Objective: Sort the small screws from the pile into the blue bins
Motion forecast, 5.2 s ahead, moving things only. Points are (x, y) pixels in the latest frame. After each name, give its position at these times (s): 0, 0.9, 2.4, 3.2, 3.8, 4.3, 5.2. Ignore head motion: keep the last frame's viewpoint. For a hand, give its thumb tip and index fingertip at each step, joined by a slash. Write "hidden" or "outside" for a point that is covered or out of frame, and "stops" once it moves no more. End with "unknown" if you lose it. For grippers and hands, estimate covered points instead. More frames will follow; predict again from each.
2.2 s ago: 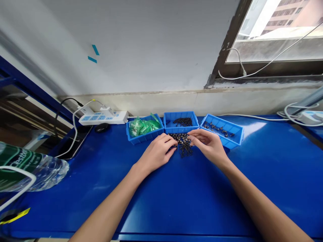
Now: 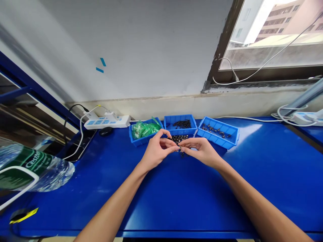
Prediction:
small black screw: (179, 147) (199, 128) hidden hidden hidden hidden hidden
left hand: (181, 147)/(169, 139) (180, 156)/(181, 157) (184, 166)/(184, 164) (178, 147)/(176, 145) (180, 154)/(179, 154) (175, 150)/(177, 151) (177, 153)/(176, 149)
right hand: (179, 149)/(176, 147) (199, 127)/(200, 123) (190, 136)/(192, 120) (181, 150)/(178, 148) (189, 140)/(187, 125) (189, 141)/(185, 131) (181, 142)/(180, 137)

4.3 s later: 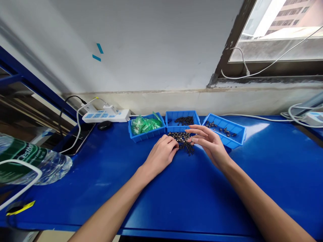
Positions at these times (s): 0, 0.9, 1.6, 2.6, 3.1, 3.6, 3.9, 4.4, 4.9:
left hand: (177, 147)/(178, 149) (178, 151)/(178, 147) (178, 143)/(180, 143) (180, 149)/(182, 148) (177, 146)/(182, 143) (175, 148)/(181, 142) (175, 145)/(180, 143) (179, 146)/(179, 144) (183, 157)/(187, 153)
right hand: (192, 139)/(189, 128) (184, 140)/(183, 134) (183, 147)/(180, 142) (189, 137)/(187, 124) (189, 137)/(187, 128) (188, 140)/(184, 136) (187, 141)/(184, 137) (183, 147)/(181, 145) (191, 133)/(189, 121)

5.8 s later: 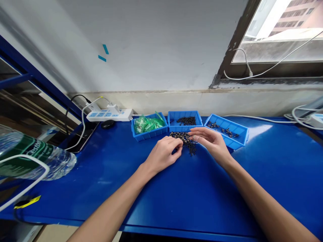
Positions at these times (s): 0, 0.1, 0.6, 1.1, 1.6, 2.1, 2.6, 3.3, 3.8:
left hand: (180, 146)/(181, 150) (180, 145)/(181, 149) (182, 146)/(181, 148) (181, 149)/(181, 152) (182, 143)/(187, 144) (183, 142)/(181, 142) (176, 146)/(177, 146) (176, 144)/(180, 146) (182, 147)/(185, 145)
right hand: (192, 137)/(189, 132) (189, 141)/(186, 136) (186, 141)/(186, 142) (194, 131)/(191, 122) (193, 133)/(190, 130) (185, 145)/(182, 141) (192, 135)/(193, 119) (190, 139)/(188, 135) (190, 140)/(188, 135)

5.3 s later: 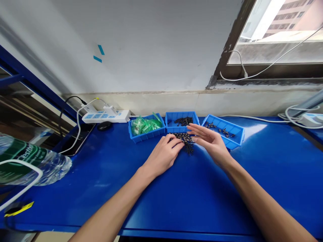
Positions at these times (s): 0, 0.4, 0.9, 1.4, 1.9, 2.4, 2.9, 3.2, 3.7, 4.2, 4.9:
left hand: (178, 149)/(184, 146) (180, 150)/(181, 151) (180, 144)/(181, 146) (178, 149)/(181, 144) (177, 146)/(178, 146) (178, 147)/(180, 142) (177, 148)/(178, 149) (176, 144)/(178, 145) (180, 149)/(180, 149) (177, 146)/(178, 147) (179, 150)/(182, 149)
right hand: (191, 137)/(187, 127) (190, 138)/(188, 133) (187, 144)/(184, 138) (190, 138)/(188, 125) (185, 143)/(183, 138) (186, 142)/(185, 139) (191, 137)/(191, 126) (187, 143)/(185, 136) (185, 143)/(183, 139) (187, 141)/(185, 135) (191, 137)/(191, 121)

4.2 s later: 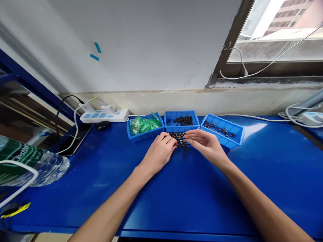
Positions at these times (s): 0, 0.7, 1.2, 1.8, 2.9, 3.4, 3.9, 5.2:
left hand: (176, 145)/(177, 146) (178, 150)/(181, 149) (177, 145)/(176, 142) (180, 151)/(186, 144) (176, 153)/(178, 151) (178, 143)/(176, 142) (179, 148)/(178, 144) (176, 153)/(176, 151)
right hand: (186, 141)/(184, 135) (190, 137)/(190, 121) (183, 143)/(181, 140) (205, 125)/(206, 121) (187, 140)/(187, 136) (184, 142)/(183, 137) (185, 143)/(182, 140) (187, 138)/(184, 133)

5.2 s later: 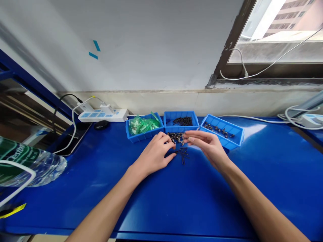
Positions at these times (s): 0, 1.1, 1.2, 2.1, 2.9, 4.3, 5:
left hand: (175, 153)/(175, 151) (177, 149)/(175, 147) (174, 149)/(173, 148) (180, 147)/(181, 144) (174, 145)/(176, 146) (176, 149)/(179, 144) (180, 153)/(181, 156)
right hand: (187, 139)/(184, 134) (185, 141)/(183, 133) (190, 136)/(191, 120) (183, 145)/(184, 143) (185, 142)/(183, 136) (182, 146)/(180, 144) (187, 141)/(185, 127)

